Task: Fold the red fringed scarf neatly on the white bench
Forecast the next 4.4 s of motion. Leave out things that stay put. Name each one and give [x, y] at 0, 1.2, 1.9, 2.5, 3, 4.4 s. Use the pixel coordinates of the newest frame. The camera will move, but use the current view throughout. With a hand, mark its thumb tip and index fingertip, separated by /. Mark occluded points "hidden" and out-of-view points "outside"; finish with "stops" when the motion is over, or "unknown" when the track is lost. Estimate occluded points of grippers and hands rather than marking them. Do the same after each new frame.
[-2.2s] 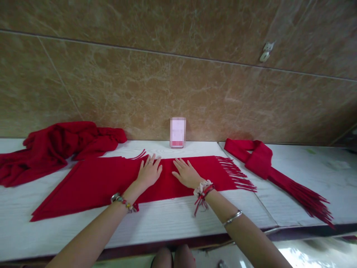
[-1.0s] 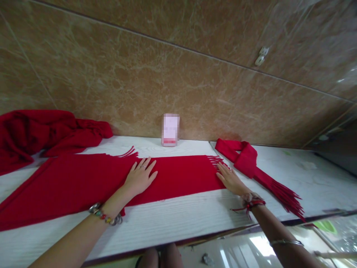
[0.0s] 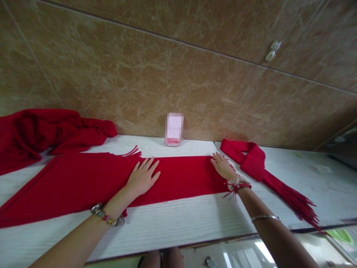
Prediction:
red fringed scarf: [122, 180] [120, 181] [125, 183] [129, 180] [125, 192] [124, 187]
left hand: [157, 172]/[157, 162] [158, 172]/[157, 162] [133, 164]/[136, 155] [113, 157]/[114, 158] [77, 190]/[85, 193] [167, 187]/[172, 175]
right hand: [209, 160]/[208, 154] [195, 164]/[195, 156] [183, 161]/[180, 155] [199, 160]/[195, 160] [214, 177]/[209, 180] [181, 186]/[179, 173]

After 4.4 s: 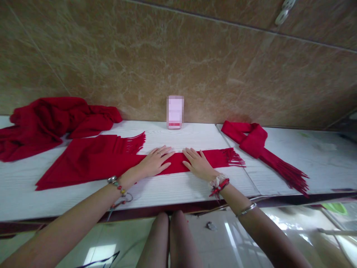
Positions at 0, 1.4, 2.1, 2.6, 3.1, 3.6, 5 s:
left hand: [170, 164]/[175, 153] [193, 159]/[197, 155] [193, 159]/[196, 155] [193, 159]/[196, 155] [192, 160]/[195, 155] [192, 160]/[195, 155] [196, 167]/[202, 160]
right hand: [183, 162]/[181, 152] [225, 151]/[220, 149] [232, 149]/[228, 148] [238, 151]/[236, 150] [239, 159]/[237, 159] [234, 159]/[231, 158] [237, 159]/[233, 156]

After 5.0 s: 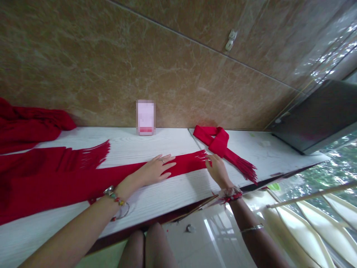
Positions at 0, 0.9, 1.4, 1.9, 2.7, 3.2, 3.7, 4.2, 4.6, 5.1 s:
red fringed scarf: [97, 182] [98, 183] [96, 182] [86, 181] [83, 180] [84, 180] [85, 180] [86, 182] [88, 181] [95, 177]
left hand: [169, 174]/[175, 165] [172, 179]/[176, 170] [169, 176]/[172, 165] [127, 189]/[137, 175] [116, 183]/[124, 168] [122, 179]/[129, 165] [122, 181]/[132, 169] [136, 174]/[142, 162] [142, 172]/[146, 163] [161, 164]/[161, 163]
right hand: [207, 160]/[203, 158] [203, 153]/[199, 155] [177, 161]/[174, 155] [179, 161]/[176, 154] [169, 164]/[165, 156] [161, 162]/[160, 151] [183, 163]/[179, 156] [163, 167]/[162, 156] [166, 176]/[163, 167] [176, 175]/[171, 173]

